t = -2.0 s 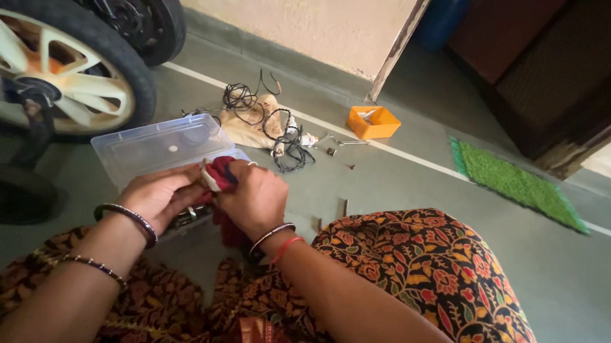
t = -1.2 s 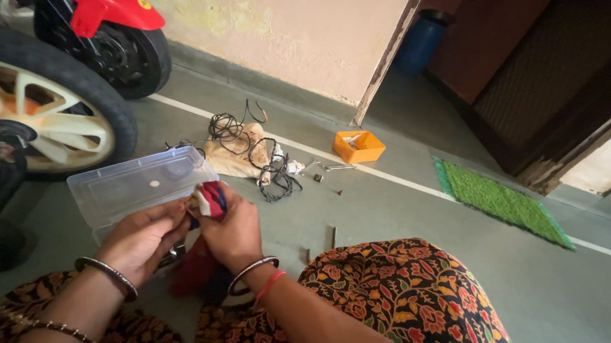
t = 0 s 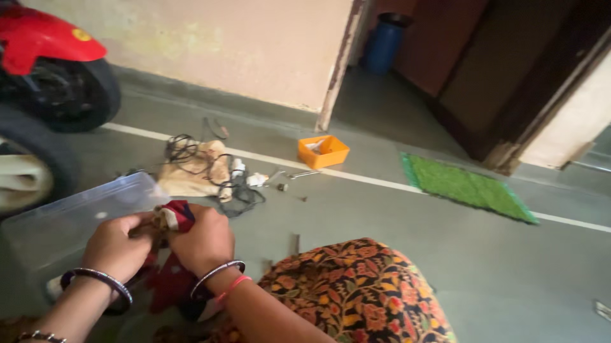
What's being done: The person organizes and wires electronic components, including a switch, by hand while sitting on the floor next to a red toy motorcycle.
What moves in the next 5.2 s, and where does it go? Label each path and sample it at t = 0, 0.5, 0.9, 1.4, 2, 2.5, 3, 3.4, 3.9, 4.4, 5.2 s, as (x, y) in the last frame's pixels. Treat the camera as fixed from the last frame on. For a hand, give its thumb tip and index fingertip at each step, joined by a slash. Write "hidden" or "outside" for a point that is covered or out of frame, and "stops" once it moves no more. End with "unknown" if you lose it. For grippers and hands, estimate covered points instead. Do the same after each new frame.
red, blue and white cloth: (174, 238) (230, 250) (238, 263) (222, 264) (230, 228) (202, 190) (184, 264) (169, 261) (191, 241) (184, 246) (166, 252)
bent metal rod: (295, 245) (295, 245) (295, 245) (265, 231) (223, 211) (189, 169) (166, 178) (152, 166) (168, 177) (182, 187) hidden
left hand: (158, 227)/(161, 215) (224, 247)/(224, 239) (220, 242)/(221, 240) (214, 243)/(221, 244) (210, 217)/(222, 237) (189, 162)/(203, 167) (159, 155)/(166, 166) (154, 168)/(158, 165) (147, 196)/(172, 176) (165, 187)/(175, 188) (161, 168)/(180, 175)
right hand: (167, 233)/(177, 215) (235, 253)/(248, 242) (246, 245)/(259, 239) (226, 241)/(240, 238) (222, 222)/(235, 223) (205, 217)/(210, 182) (164, 204)/(182, 209) (165, 191)/(187, 208) (179, 188)/(186, 183) (196, 182)/(198, 200) (163, 190)/(172, 195)

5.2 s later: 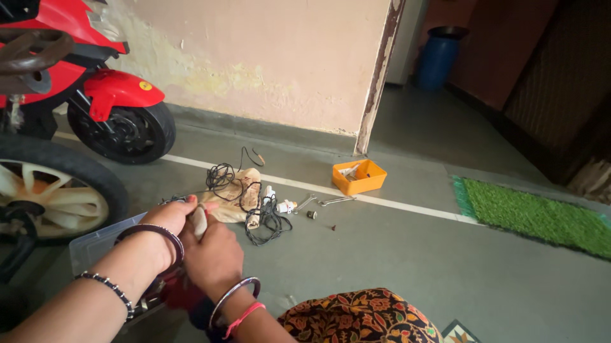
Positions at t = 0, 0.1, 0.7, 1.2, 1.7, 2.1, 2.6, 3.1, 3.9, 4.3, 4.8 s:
red, blue and white cloth: (186, 281) (180, 294) (186, 221) (181, 316) (171, 314) (175, 317) (218, 242) (189, 292) (176, 289) (208, 272) (227, 281)
bent metal rod: hidden hidden hidden hidden (159, 219) (155, 228) hidden hidden hidden (160, 240) (125, 247)
left hand: (193, 198)/(210, 204) (184, 202)/(192, 206) (159, 199)/(176, 200) (186, 209)/(190, 209) (151, 204)/(154, 202) (128, 207)/(142, 201) (174, 203)/(167, 230) (192, 202)/(185, 225) (163, 204)/(163, 202) (154, 231)/(159, 234) (136, 254)/(139, 257)
right hand: (184, 222)/(196, 226) (179, 231)/(194, 230) (156, 224)/(182, 217) (182, 228)/(193, 238) (161, 239)/(179, 247) (157, 246)/(179, 253) (182, 207)/(194, 189) (219, 207)/(203, 227) (158, 245)/(179, 253) (175, 262)/(187, 253) (170, 273)/(165, 261)

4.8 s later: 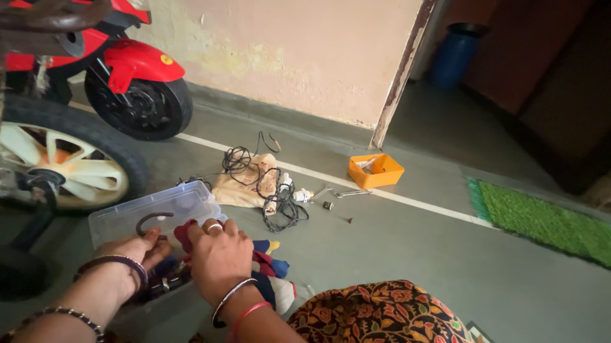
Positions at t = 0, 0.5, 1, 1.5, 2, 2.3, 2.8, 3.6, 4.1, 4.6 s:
red, blue and white cloth: (250, 262) (257, 272) (253, 252) (283, 226) (293, 246) (296, 251) (287, 215) (269, 174) (42, 137) outside
bent metal rod: (145, 221) (146, 240) hidden hidden hidden hidden hidden hidden hidden hidden
black cable with white plug and bulb holder: (286, 208) (286, 208) (286, 208) (286, 208) (286, 208) (281, 212) (290, 198) (182, 143) outside hidden
left hand: (156, 229)/(158, 233) (158, 251)/(164, 246) (188, 227)/(200, 227) (240, 212)/(246, 209) (222, 225)/(235, 204) (228, 231)/(243, 211) (241, 216)/(245, 197) (191, 96)/(206, 91) outside unknown
right hand: (196, 250)/(191, 237) (211, 239)/(200, 229) (223, 229)/(225, 214) (271, 207)/(278, 200) (279, 207)/(285, 202) (279, 208)/(286, 202) (276, 197)/(283, 189) (199, 50)/(196, 26) unknown

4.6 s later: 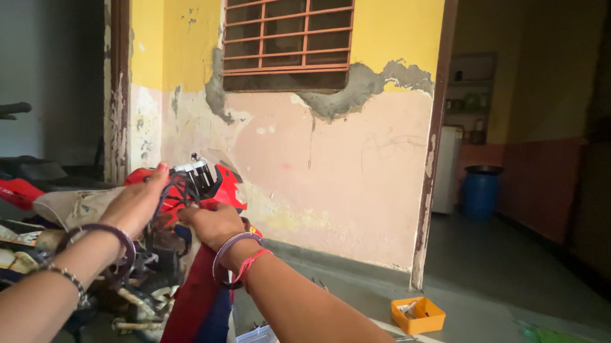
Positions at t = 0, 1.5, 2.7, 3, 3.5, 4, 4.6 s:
red, blue and white cloth: (202, 291) (207, 319) (221, 321) (212, 316) (222, 329) (215, 329) (223, 322)
black cable with white plug and bulb holder: (172, 210) (166, 261) (192, 229) (194, 215) (188, 217) (175, 215) (177, 211)
left hand: (164, 162)/(164, 186) (161, 221)/(166, 236) (153, 215)/(174, 233) (170, 221)/(186, 241) (176, 218)/(187, 229) (154, 211)/(171, 220) (170, 221)/(178, 235)
right hand: (182, 214)/(199, 219) (168, 259)/(161, 255) (189, 246)/(207, 244) (190, 233)/(197, 240) (181, 267)/(200, 243) (182, 270)/(211, 237) (193, 257)/(201, 245)

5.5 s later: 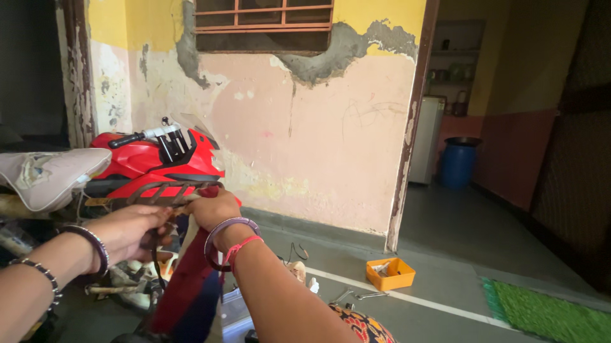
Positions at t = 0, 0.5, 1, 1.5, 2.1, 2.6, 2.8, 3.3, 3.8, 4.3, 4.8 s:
red, blue and white cloth: (191, 281) (199, 291) (207, 283) (204, 281) (214, 302) (216, 292) (211, 292) (203, 293) (209, 301) (214, 298) (209, 293)
black cable with white plug and bulb holder: (160, 243) (150, 268) (162, 283) (163, 286) (159, 270) (169, 269) (167, 264) (161, 237) (165, 230) (186, 226) (184, 236)
left hand: (169, 212)/(173, 224) (134, 178)/(150, 184) (162, 188)/(174, 202) (181, 243)/(193, 238) (169, 190)/(176, 185) (171, 198)/(179, 190) (179, 238)/(186, 222) (158, 208)/(169, 203) (169, 201)/(184, 192) (182, 203)/(194, 183) (178, 262)/(170, 252)
right hand: (185, 208)/(198, 195) (151, 234)/(169, 217) (180, 211)/(193, 200) (182, 206)/(197, 193) (165, 240)/(200, 219) (176, 217)/(193, 208) (184, 210)/(202, 211) (164, 221)/(188, 223) (154, 243)/(172, 228) (180, 216)/(204, 222) (189, 201)/(208, 216)

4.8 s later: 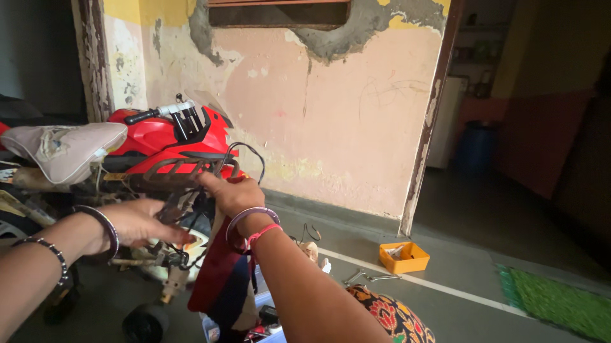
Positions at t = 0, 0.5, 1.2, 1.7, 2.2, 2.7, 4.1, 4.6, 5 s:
red, blue and white cloth: (221, 272) (208, 269) (219, 273) (218, 283) (210, 279) (202, 286) (202, 262) (168, 257) (186, 276)
black cable with white plug and bulb holder: (196, 214) (184, 212) (160, 190) (183, 189) (173, 237) (161, 239) (192, 221) (159, 206) (164, 196)
left hand: (190, 240)/(182, 231) (170, 208)/(174, 212) (135, 187)/(148, 188) (159, 176)/(173, 190) (182, 181)/(200, 189) (177, 172)/(190, 193) (205, 202)/(212, 207) (142, 159)/(173, 167) (145, 162)/(160, 168)
right hand: (200, 179)/(219, 196) (195, 171)/(210, 186) (182, 196)/(187, 195) (176, 231)/(181, 214) (170, 200)/(173, 198) (172, 194)/(177, 201) (244, 164)/(241, 178) (153, 194)/(160, 188) (163, 191)/(186, 191)

